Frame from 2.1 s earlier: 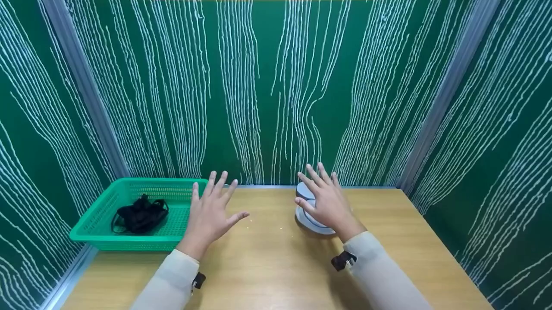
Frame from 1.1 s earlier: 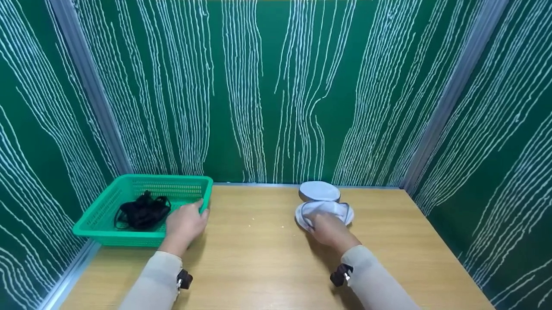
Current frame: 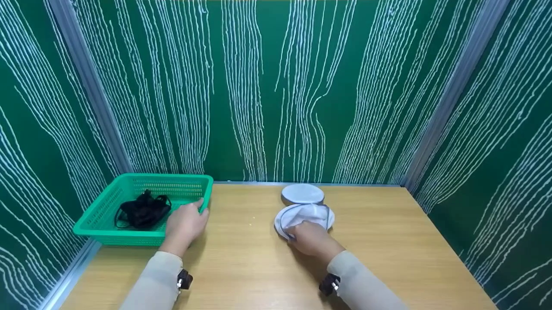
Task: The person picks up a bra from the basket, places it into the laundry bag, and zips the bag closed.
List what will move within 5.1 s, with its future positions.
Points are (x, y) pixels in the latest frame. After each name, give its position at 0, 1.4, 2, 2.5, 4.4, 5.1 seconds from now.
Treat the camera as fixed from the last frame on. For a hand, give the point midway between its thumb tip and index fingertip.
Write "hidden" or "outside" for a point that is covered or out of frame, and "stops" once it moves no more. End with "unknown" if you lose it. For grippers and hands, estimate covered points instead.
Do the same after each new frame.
white mesh laundry bag: (304, 216) (286, 225) (283, 225) (279, 227) stops
black bra: (143, 211) (143, 211) (143, 211) (143, 211) hidden (181, 173)
left hand: (216, 201) (217, 201) (217, 201) (199, 194) unknown
right hand: (300, 238) (280, 249) (280, 250) (283, 231) (320, 217) (319, 215)

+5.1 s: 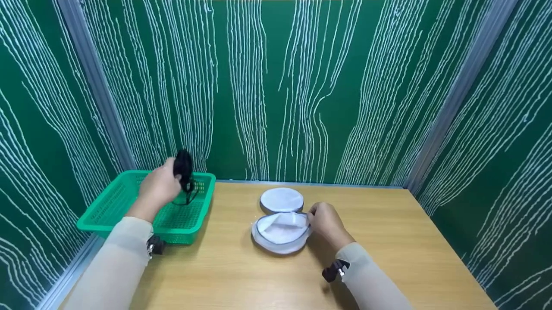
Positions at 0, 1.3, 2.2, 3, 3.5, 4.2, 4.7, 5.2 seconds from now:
black bra: (184, 171) (280, 211) (281, 230) (274, 229) (272, 226) (272, 231) (275, 236) (283, 231)
left hand: (191, 165) (291, 198) (294, 232) (280, 232) (279, 208) (266, 219) (276, 213) (275, 195)
right hand: (321, 215) (312, 215) (309, 212) (312, 201) (313, 205) (285, 230) (284, 231) (287, 218)

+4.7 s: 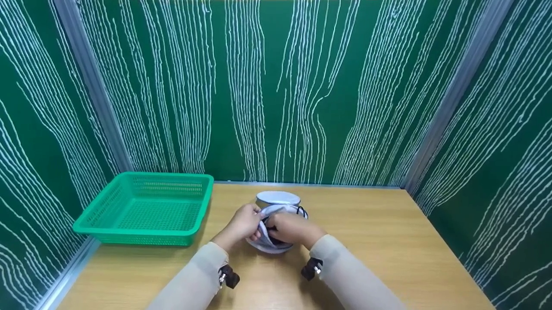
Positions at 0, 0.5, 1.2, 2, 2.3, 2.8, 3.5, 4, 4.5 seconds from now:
white mesh laundry bag: (274, 234) (275, 232) (284, 233) (284, 229) (284, 229) (283, 230) (284, 230) (279, 229) (279, 228)
black bra: (274, 237) (281, 232) (292, 224) (289, 219) stops
left hand: (274, 214) (274, 196) (271, 202) (269, 202) (269, 202) (268, 202) (266, 201) (262, 200) (261, 202)
right hand: (283, 232) (286, 219) (290, 216) (322, 188) (317, 190) (313, 185) (322, 172) (318, 177) (314, 190)

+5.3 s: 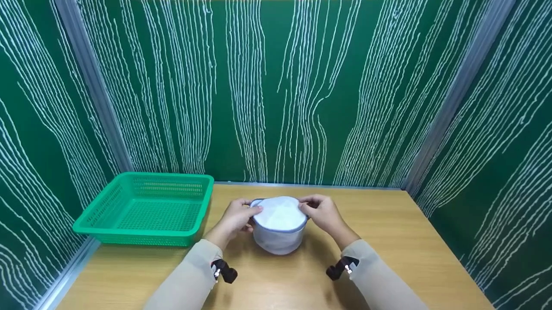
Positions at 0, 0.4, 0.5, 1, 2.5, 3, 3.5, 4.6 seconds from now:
left hand: (270, 205) (271, 198) (274, 195) (284, 199) (284, 200) (284, 200) (282, 200) (275, 203)
right hand: (311, 202) (308, 204) (306, 204) (305, 207) (292, 197) (294, 201) (295, 200) (303, 197)

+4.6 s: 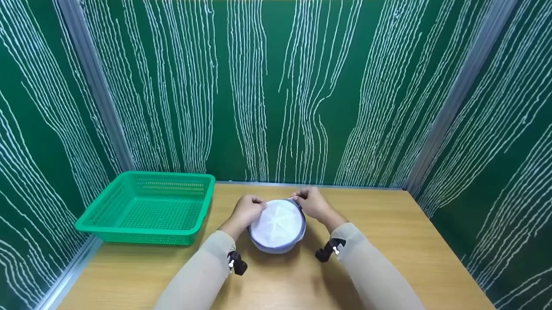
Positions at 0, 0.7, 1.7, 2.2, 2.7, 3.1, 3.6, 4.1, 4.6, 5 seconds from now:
left hand: (276, 203) (284, 199) (289, 200) (286, 201) (283, 202) (279, 204) (277, 203) (289, 200) (287, 199) (283, 199)

